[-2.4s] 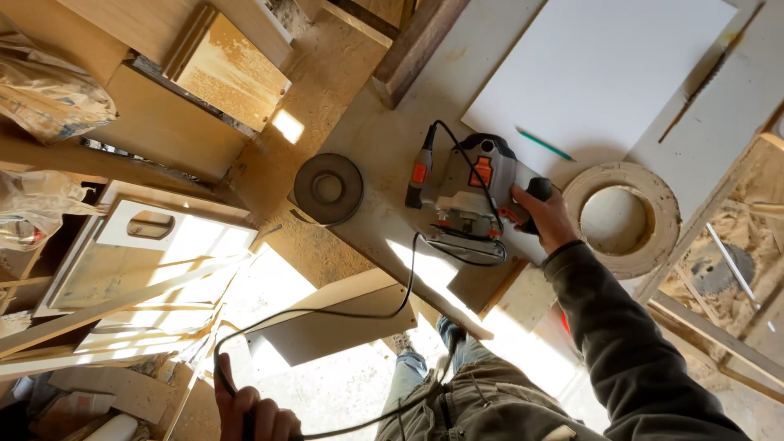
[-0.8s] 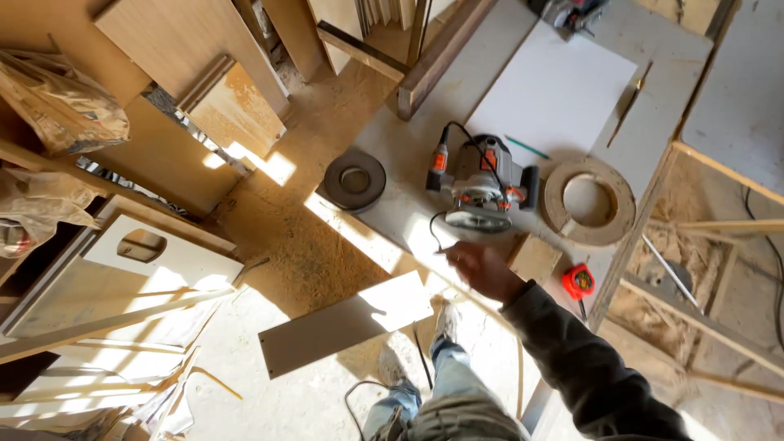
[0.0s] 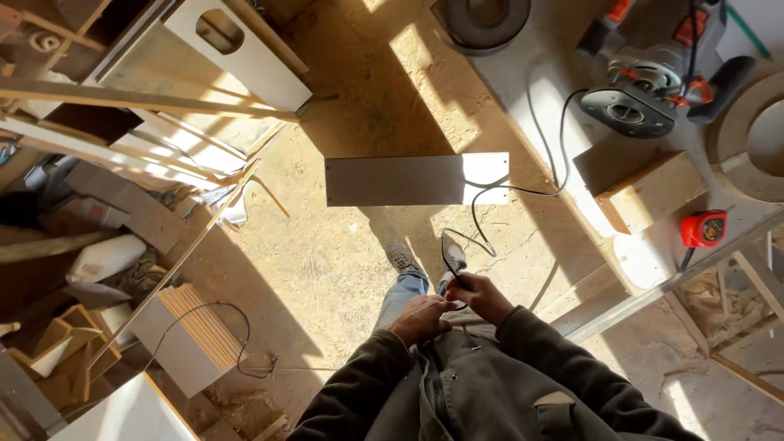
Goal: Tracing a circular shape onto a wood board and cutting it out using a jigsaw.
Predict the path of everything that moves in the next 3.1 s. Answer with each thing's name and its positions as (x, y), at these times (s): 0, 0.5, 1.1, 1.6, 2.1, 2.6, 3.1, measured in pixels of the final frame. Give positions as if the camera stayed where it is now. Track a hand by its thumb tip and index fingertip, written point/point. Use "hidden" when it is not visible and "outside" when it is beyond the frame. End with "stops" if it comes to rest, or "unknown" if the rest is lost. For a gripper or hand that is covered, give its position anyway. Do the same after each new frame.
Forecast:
left hand: (449, 325)/(452, 306) (287, 344)/(283, 335) (227, 190)/(233, 178) (244, 54)/(257, 49) outside outside outside
right hand: (453, 289)/(449, 288) (511, 297)/(520, 294) (336, 227)/(340, 222) (280, 69)/(285, 68) outside outside outside

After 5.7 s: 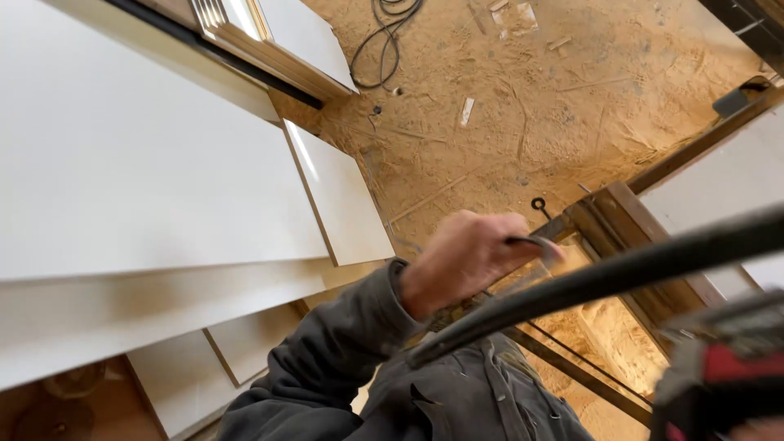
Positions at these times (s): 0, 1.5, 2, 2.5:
black and red jigsaw: hidden (586, 358) (585, 390) (583, 425)
left hand: (540, 253)/(528, 252) (373, 264)/(368, 267) (319, 200)/(313, 206) (385, 145)/(365, 160)

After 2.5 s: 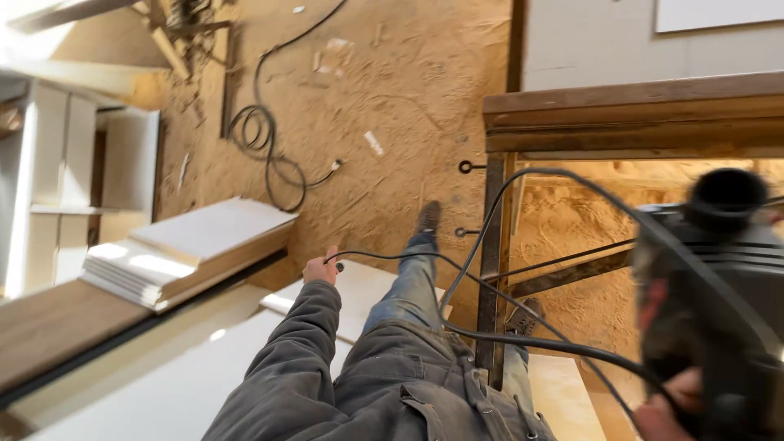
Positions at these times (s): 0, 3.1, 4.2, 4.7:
black and red jigsaw: (713, 300) (300, 146) (349, 287) (276, 428)
black extension cord with white socket: (270, 153) (224, 116) (230, 188) (367, 190)
left hand: (334, 246)/(334, 269) (212, 137)/(221, 134) (254, 97)/(260, 116) (289, 174)/(273, 175)
right hand: (752, 395)/(756, 366) (301, 151)/(307, 148) (332, 356)/(326, 337) outside

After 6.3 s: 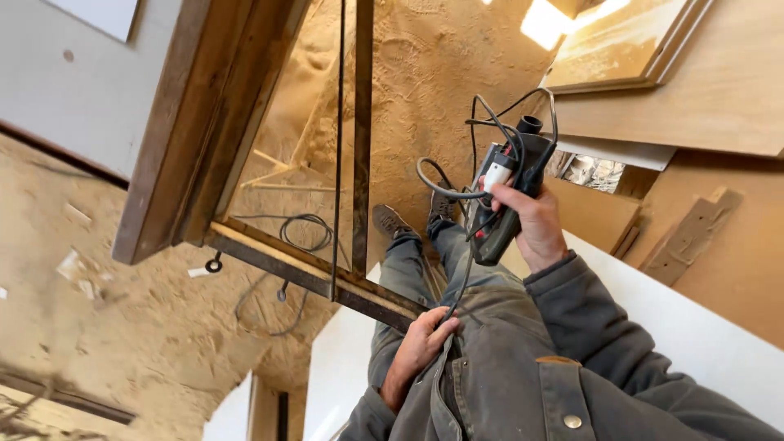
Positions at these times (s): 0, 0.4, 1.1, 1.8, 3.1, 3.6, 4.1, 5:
black and red jigsaw: (508, 190) (485, 177) outside outside hidden hidden hidden hidden
black extension cord with white socket: (435, 184) (418, 180) outside outside outside outside outside outside
left hand: (455, 322)/(455, 316) (479, 302)/(488, 297) (586, 77)/(575, 87) outside outside outside outside outside
right hand: (496, 191)/(496, 187) (485, 150)/(478, 143) outside outside unknown

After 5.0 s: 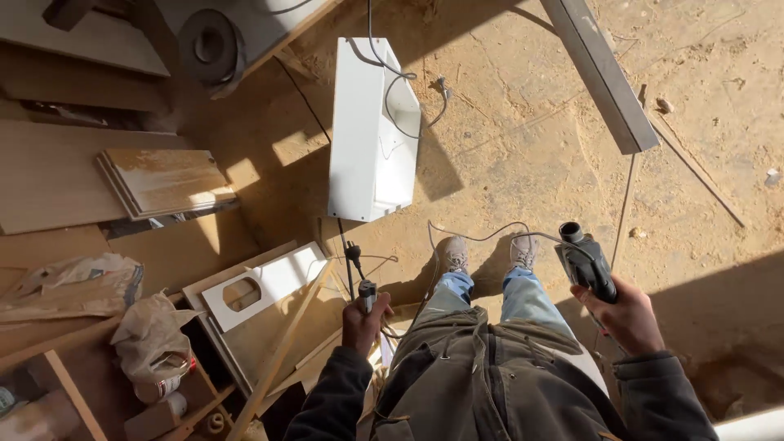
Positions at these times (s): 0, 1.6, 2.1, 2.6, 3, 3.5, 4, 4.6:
black and red jigsaw: (586, 267) outside outside outside outside outside stops
black extension cord with white socket: (366, 294) hidden hidden (512, 286) (493, 233) (508, 135) (504, 175) (506, 201)
right hand: (577, 291)/(582, 285) outside outside outside outside outside (420, 102)/(420, 105) (459, 166)/(455, 156)

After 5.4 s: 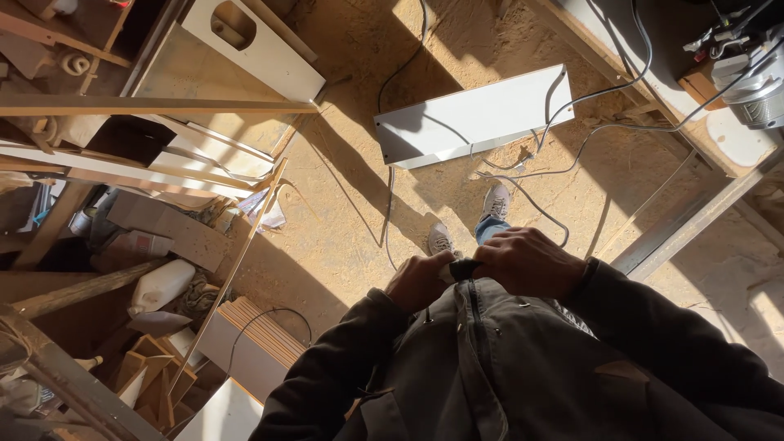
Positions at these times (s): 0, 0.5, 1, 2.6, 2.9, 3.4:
black and red jigsaw: (747, 67) (747, 67) (743, 55) (626, 222) (545, 278) hidden
black extension cord with white socket: (451, 271) (422, 238) (388, 207) stops
left hand: (454, 276)/(454, 264) (435, 248)/(430, 235) (423, 256)/(413, 254) (547, 214)/(527, 177) (462, 219)/(462, 217) (486, 263)/(502, 261)
right hand: (472, 273)/(483, 267) (514, 221)/(517, 199) outside (664, 282)/(667, 256) (561, 312)/(569, 276) unknown

